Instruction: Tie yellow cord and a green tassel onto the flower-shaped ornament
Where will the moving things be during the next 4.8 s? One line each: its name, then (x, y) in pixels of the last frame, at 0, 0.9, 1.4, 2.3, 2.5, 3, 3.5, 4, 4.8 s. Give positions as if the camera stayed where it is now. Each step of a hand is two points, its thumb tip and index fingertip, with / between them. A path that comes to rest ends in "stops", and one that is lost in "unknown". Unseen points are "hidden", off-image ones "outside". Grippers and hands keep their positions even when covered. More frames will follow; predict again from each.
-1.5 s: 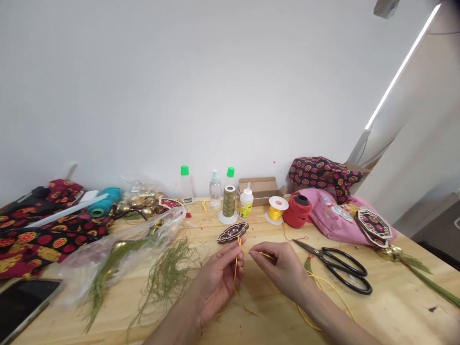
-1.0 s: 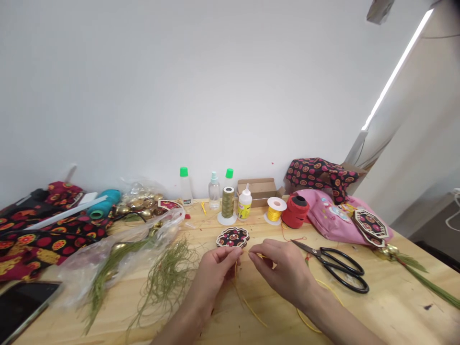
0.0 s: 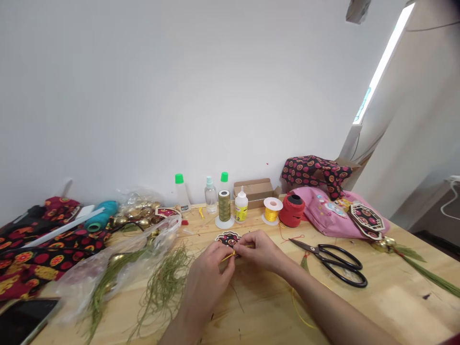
flower-shaped patterned ornament: (229, 240) (237, 239) (229, 240) (229, 240) (229, 240) (230, 240) (230, 242) (234, 243) (238, 240)
length of yellow cord: (233, 255) (234, 250) (232, 252) (230, 247) (231, 248) (241, 259) (242, 260) (238, 260) (247, 255)
left hand: (231, 258)/(238, 258) (232, 253)/(237, 251) (233, 252)/(233, 252) (229, 244)/(226, 258) (233, 246)/(233, 255) (232, 246)/(233, 255) (234, 248)/(235, 253) (239, 257)/(241, 256) (243, 265)/(249, 272)
right hand: (234, 247)/(233, 255) (237, 243)/(234, 236) (234, 251)/(232, 251) (233, 249)/(235, 255) (237, 251)/(238, 258) (333, 315)/(337, 309) unknown

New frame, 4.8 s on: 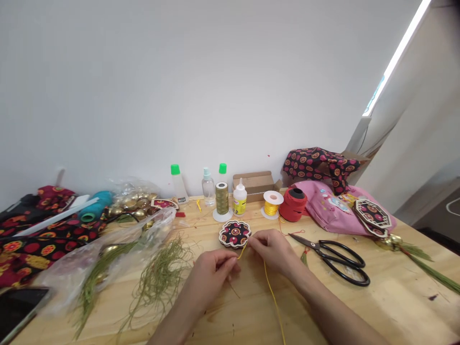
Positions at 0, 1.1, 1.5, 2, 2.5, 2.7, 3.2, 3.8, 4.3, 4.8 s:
flower-shaped patterned ornament: (234, 234) (236, 227) (230, 228) (232, 226) (233, 233) (234, 233) (236, 235) (219, 229) (217, 227) (220, 219)
length of yellow cord: (243, 249) (241, 235) (239, 238) (242, 238) (240, 237) (242, 236) (238, 251) (233, 243) (229, 247) (224, 239)
left hand: (239, 260)/(245, 267) (239, 229)/(248, 230) (233, 233)/(243, 231) (236, 237)/(244, 235) (232, 229)/(242, 243) (237, 232)/(240, 248) (246, 241)/(252, 251) (226, 226)/(233, 225) (221, 226)/(226, 225) (215, 225)/(219, 221)
right hand: (250, 238)/(252, 254) (253, 232)/(251, 244) (252, 233)/(249, 242) (251, 229)/(248, 241) (249, 229)/(245, 237) (252, 228)/(248, 236) (243, 241)/(239, 251) (226, 264)/(225, 270) (235, 282)/(246, 292) outside

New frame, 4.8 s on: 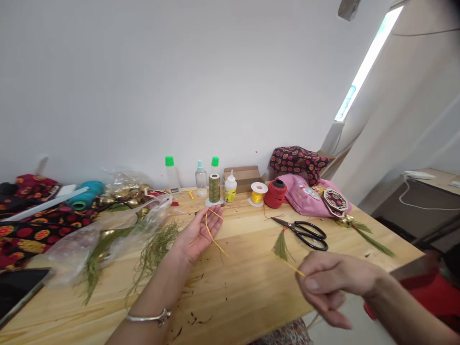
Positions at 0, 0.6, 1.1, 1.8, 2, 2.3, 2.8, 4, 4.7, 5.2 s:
flower-shaped patterned ornament: (214, 205) (206, 205) (211, 212) (219, 215) stops
length of yellow cord: (219, 218) (228, 215) (230, 226) (228, 225) (228, 225) (226, 226) (225, 231) (227, 226) (225, 230) (228, 227)
left hand: (210, 210)/(214, 206) (201, 205)/(207, 200) (213, 212)/(217, 210) (226, 226)/(230, 229) (226, 227)/(229, 234) (224, 228)/(227, 238) (225, 231)/(228, 243) (228, 231)/(231, 224) (231, 229)/(237, 220) (228, 229)/(231, 221)
right hand: (303, 287)/(323, 311) outside (306, 248)/(303, 253) (231, 223)/(232, 233) (232, 218)/(231, 232) (230, 223)/(229, 235) (231, 238)/(232, 247) (232, 224)/(231, 235) (229, 232)/(228, 242) (232, 226)/(232, 237)

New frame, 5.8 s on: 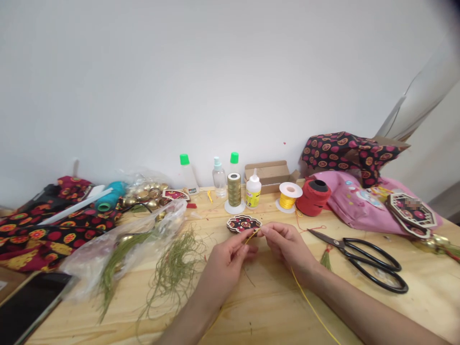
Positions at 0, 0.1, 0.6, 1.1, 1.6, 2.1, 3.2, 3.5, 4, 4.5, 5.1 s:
length of yellow cord: (252, 236) (257, 241) (254, 245) (258, 248) (255, 237) (253, 239) (252, 242) (251, 241) (252, 240) (251, 238) (257, 245)
left hand: (253, 246)/(253, 227) (253, 249)/(247, 225) (253, 274)/(249, 280) (259, 272)/(262, 274) (258, 237)/(252, 257) (260, 241)/(261, 260) (258, 246)/(256, 244) (255, 246)/(254, 244) (254, 241)/(249, 240) (253, 239)/(246, 239) (261, 248)/(254, 242)
right hand: (263, 226)/(260, 236) (264, 225)/(260, 234) (262, 227)/(258, 237) (262, 231)/(260, 243) (263, 229)/(259, 239) (260, 253)/(260, 267) (259, 245)/(256, 248) (258, 249)/(257, 250) (257, 246)/(259, 247) (257, 242)/(251, 245) (264, 251)/(263, 251)

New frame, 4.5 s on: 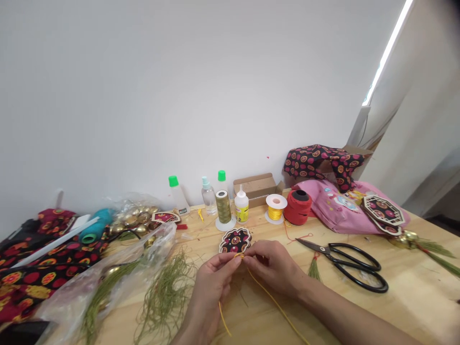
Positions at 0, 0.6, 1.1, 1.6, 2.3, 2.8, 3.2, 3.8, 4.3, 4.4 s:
flower-shaped patterned ornament: (235, 241) (237, 245) (233, 249) (232, 251) (233, 247) stops
length of yellow cord: (241, 256) (247, 262) (259, 264) (253, 268) (243, 273) (244, 276) (245, 266) (246, 263) (243, 259) (243, 258)
left hand: (242, 257)/(237, 257) (250, 265)/(245, 260) (245, 265)/(242, 262) (245, 266)/(245, 262) (241, 276)/(248, 274) (249, 282)/(253, 287) unknown
right hand: (247, 259)/(242, 263) (254, 268)/(253, 268) unknown

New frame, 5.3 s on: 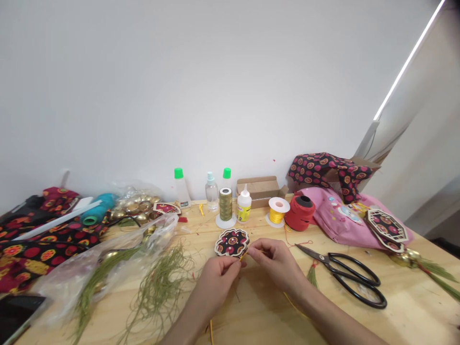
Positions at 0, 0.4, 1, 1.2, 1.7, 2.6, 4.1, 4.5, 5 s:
left hand: (245, 260)/(246, 280) (245, 262)/(242, 283) (243, 266)/(243, 282) (244, 266)/(238, 283) (243, 261)/(234, 280) (237, 251)/(242, 263) (243, 254)/(248, 257) stops
right hand: (248, 248)/(245, 256) (245, 252)/(243, 264) (247, 250)/(244, 261) (246, 251)/(243, 263) (246, 251)/(242, 258) (249, 258)/(248, 266) (248, 254)/(249, 262) (246, 252)/(246, 265) (246, 255)/(233, 261)

